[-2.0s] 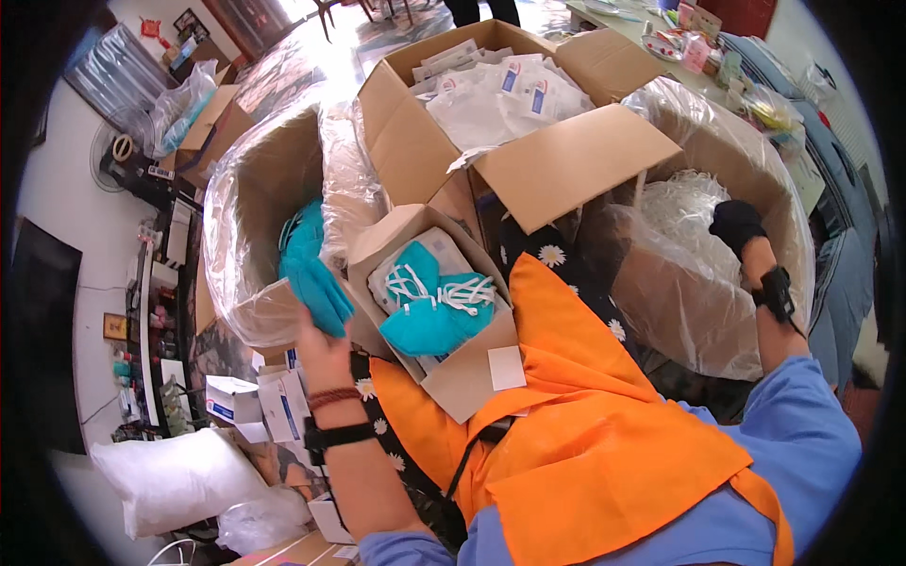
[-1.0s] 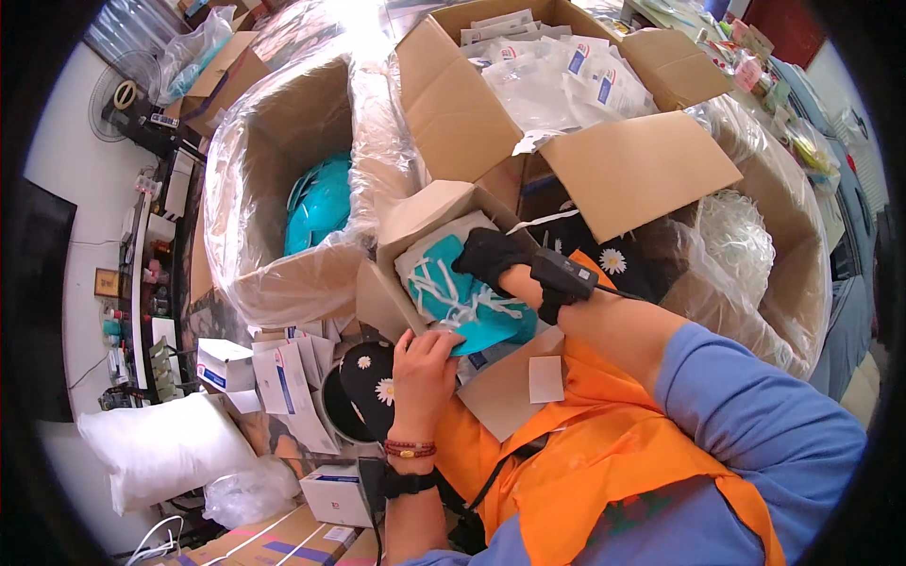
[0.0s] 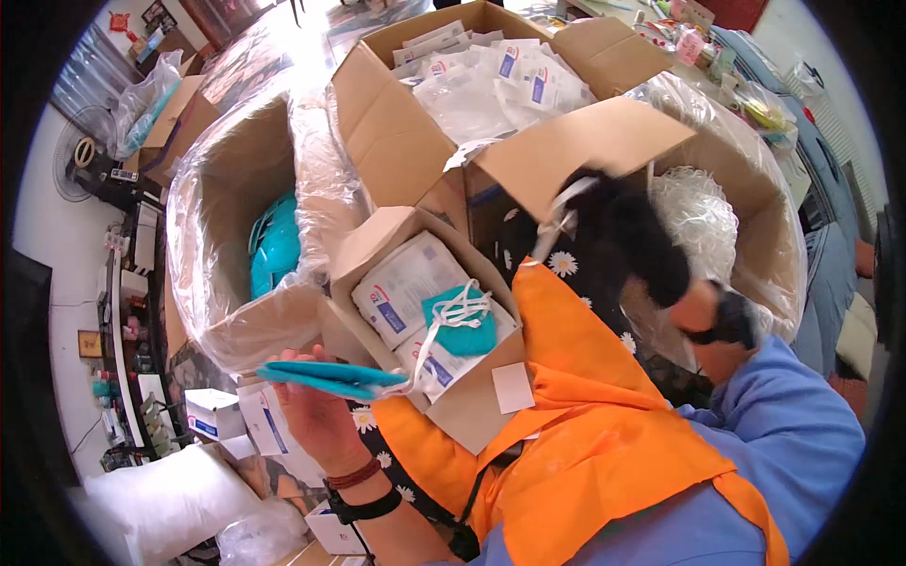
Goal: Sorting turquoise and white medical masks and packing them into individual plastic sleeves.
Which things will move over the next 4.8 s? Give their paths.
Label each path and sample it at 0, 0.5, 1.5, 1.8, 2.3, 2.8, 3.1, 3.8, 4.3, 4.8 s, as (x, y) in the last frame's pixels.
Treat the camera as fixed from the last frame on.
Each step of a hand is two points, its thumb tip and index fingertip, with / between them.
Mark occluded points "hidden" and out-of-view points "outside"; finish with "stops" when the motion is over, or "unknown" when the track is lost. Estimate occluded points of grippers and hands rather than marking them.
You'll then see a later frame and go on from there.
stack of turquoise masks: (331, 378) (329, 347) (388, 370) (419, 340) (464, 351) (495, 375) (507, 349) (590, 278) (604, 308) (578, 312)
single turquoise mask: (462, 323) (462, 323) (432, 281) (405, 319) hidden hidden hidden hidden hidden hidden
left hand: (287, 390)/(275, 357) (289, 366)/(286, 340) (350, 384)/(345, 355) (407, 360)/(395, 341) (461, 364)/(450, 348) (459, 363)/(456, 352) (496, 382)/(481, 367) (468, 405)/(481, 411) (545, 393)/(532, 356) (502, 371)/(494, 370)
right hand: (584, 208)/(567, 209) (731, 201)/(729, 189) (456, 236)/(441, 219) (457, 298)/(442, 291) (490, 375)/(464, 313) (511, 389)/(497, 343) (518, 372)/(499, 320) (606, 288)/(577, 246) (606, 298)/(574, 282) (576, 320)/(561, 279)

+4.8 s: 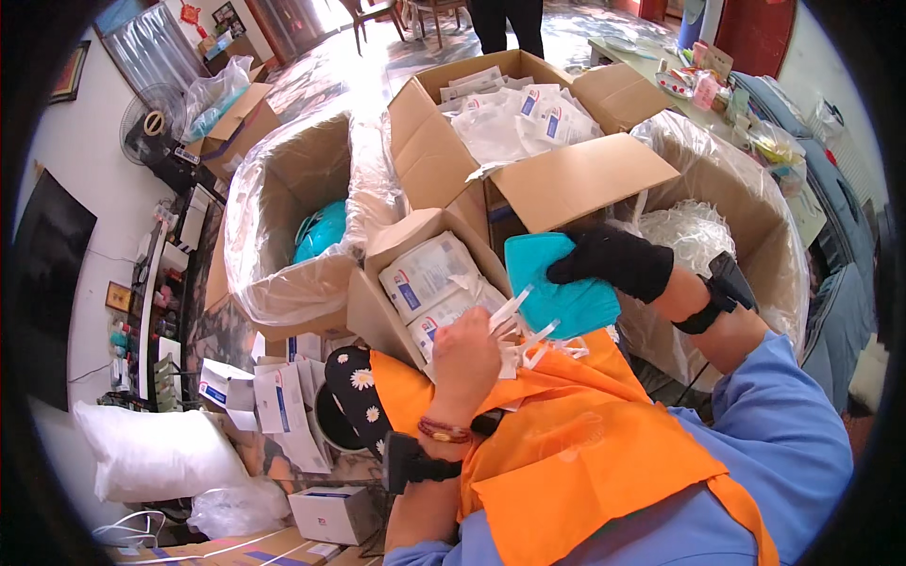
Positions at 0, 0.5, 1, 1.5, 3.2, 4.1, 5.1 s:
stack of turquoise masks: (559, 286) (562, 282) (591, 239) (584, 433) (515, 305) (611, 283) (527, 360)
left hand: (492, 331)/(486, 329) (453, 372)/(443, 331) (481, 341)/(481, 353) (503, 345)/(504, 355) (475, 379)/(471, 334) (482, 342)/(496, 365) (493, 395)/(504, 408)
right hand: (552, 283)/(547, 258) (554, 273)/(548, 243) (586, 229)/(574, 208) (564, 371)/(533, 362) (487, 257)/(462, 274) (592, 278)/(575, 253) (513, 344)/(489, 341)

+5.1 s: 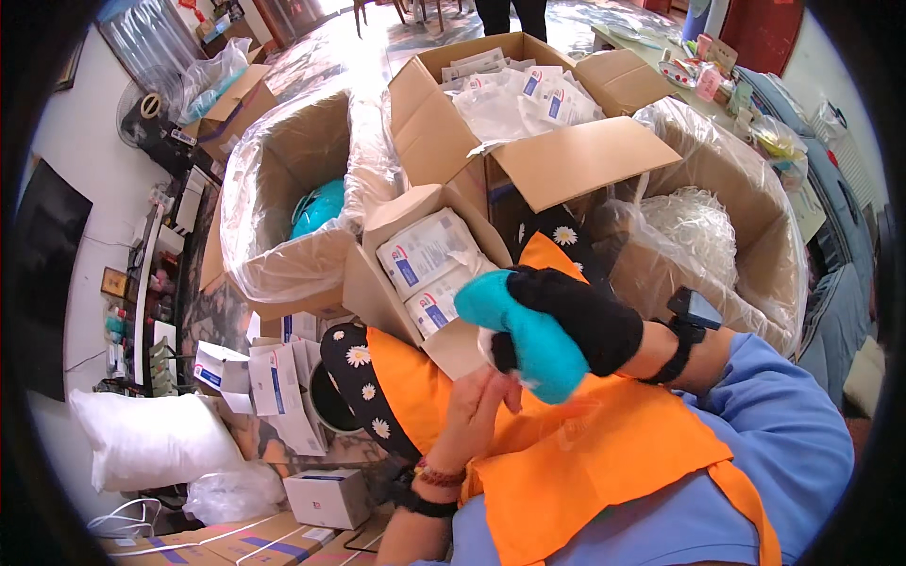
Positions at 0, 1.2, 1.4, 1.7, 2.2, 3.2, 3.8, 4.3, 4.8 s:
stack of turquoise masks: (527, 334) (547, 277) (534, 248) (530, 269) (510, 380) (421, 363) (466, 383) (382, 364) (447, 391)
left hand: (491, 370)/(503, 385) (303, 385)/(317, 386) (339, 349)/(366, 351) (496, 316)/(505, 303) (490, 366)/(500, 338) (409, 341)/(412, 352) (442, 332)/(438, 340) (347, 323)/(366, 331) (418, 306)/(419, 307)
right hand: (513, 314)/(489, 313) (541, 251)/(524, 225) (537, 227)/(521, 200) (534, 227)/(516, 227) (520, 345)/(466, 334) (560, 399)/(527, 382) (473, 367)/(447, 363) (484, 353)/(481, 349) (464, 366)/(468, 349)

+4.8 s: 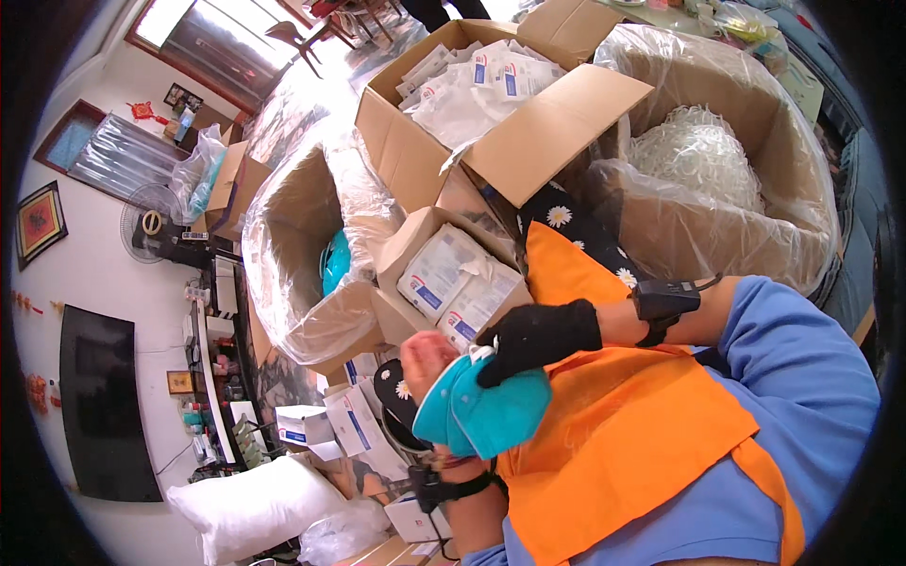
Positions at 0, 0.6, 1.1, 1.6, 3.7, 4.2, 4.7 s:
stack of turquoise masks: (481, 406) (527, 402) (521, 404) (505, 384) (460, 385) (409, 370) (430, 363)
bunch of white elastic straps: hidden hidden hidden hidden (519, 375) (546, 399) (656, 94)
looped white elastic strap: hidden (516, 344) (515, 311) stops
left hand: (433, 339)/(436, 338) (500, 363)/(498, 375) (488, 353)/(488, 370) (479, 336)/(483, 348) (408, 333)/(434, 351) (364, 346)/(381, 354) (388, 331)/(407, 333)
right hand: (485, 383)/(494, 360) (518, 359)/(504, 338) (529, 381)/(515, 362) (553, 385)/(541, 387) (473, 354)/(443, 344) (558, 462)/(508, 459) (682, 53)/(659, 27)

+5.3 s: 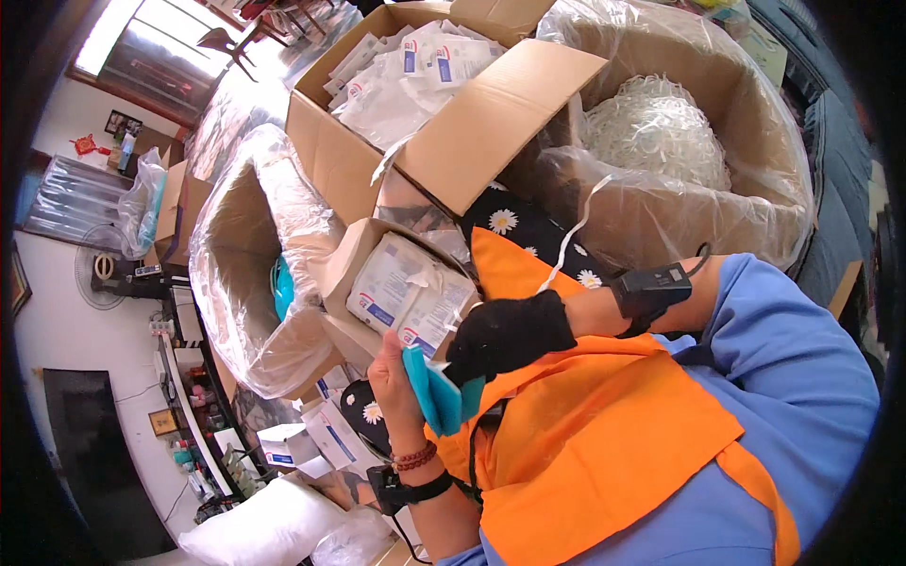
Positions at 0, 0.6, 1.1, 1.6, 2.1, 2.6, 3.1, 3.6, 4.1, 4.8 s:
stack of turquoise masks: (440, 392) (371, 382) (362, 402) (310, 358) (275, 289) hidden hidden hidden hidden hidden
bunch of white elastic straps: (566, 243) (641, 92) (636, 105) hidden hidden hidden hidden hidden hidden hidden
mask in plastic sleeve: (436, 314) (436, 314) (436, 314) (436, 314) (436, 314) (436, 314) (399, 308) (413, 313) (422, 325) (425, 320)
left hand: (386, 336)/(410, 358) (360, 362)/(363, 384) (358, 374)/(358, 375) (294, 372)/(301, 358) (285, 311)/(276, 314) (389, 323)/(368, 288) (393, 344)/(385, 327) (373, 334)/(379, 332) (387, 340)/(385, 337) (382, 339)/(382, 338)
right hand: (471, 379)/(462, 368) (718, 65)/(700, 38) (652, 126)/(640, 99) (466, 317)/(456, 317) (685, 93)/(668, 58) (494, 207)/(473, 194) (403, 305)/(376, 292) (410, 316)/(400, 303) (400, 321)/(398, 312) (397, 314)/(392, 315)

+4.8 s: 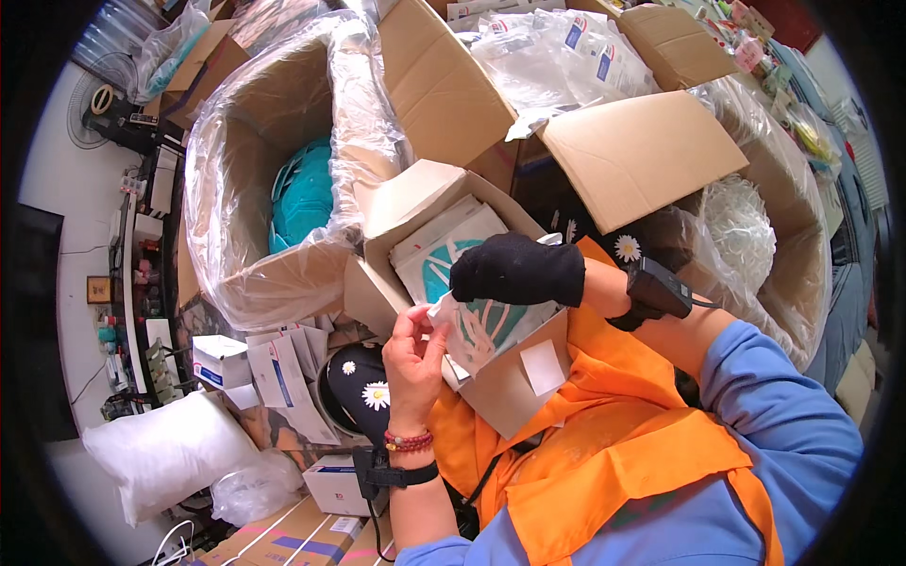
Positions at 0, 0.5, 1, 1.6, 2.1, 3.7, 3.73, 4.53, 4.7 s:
mask in plastic sleeve: (494, 314) (491, 322) (487, 314) (488, 326) (529, 297) (526, 307) (529, 308) (559, 374) (566, 398)
mask in plastic sleeve: (449, 262) (449, 262) (449, 262) (449, 262) (449, 262) (449, 262) (449, 262) (463, 266) (480, 276)
left hand: (444, 319)/(440, 316) (444, 316)/(436, 306) (435, 306)/(430, 308) (440, 308)/(449, 303) (450, 310)/(450, 304) (461, 321)/(460, 324) (463, 321)/(461, 323) (417, 270)/(410, 258) (429, 282)/(422, 274)
right hand: (470, 296)/(460, 293) (466, 299)/(456, 296) (454, 308)/(451, 288) (459, 322)/(463, 312) (478, 356)/(477, 345) (498, 372)/(501, 367) (503, 380)/(504, 373) (556, 465)/(543, 455) (515, 374)/(503, 354)

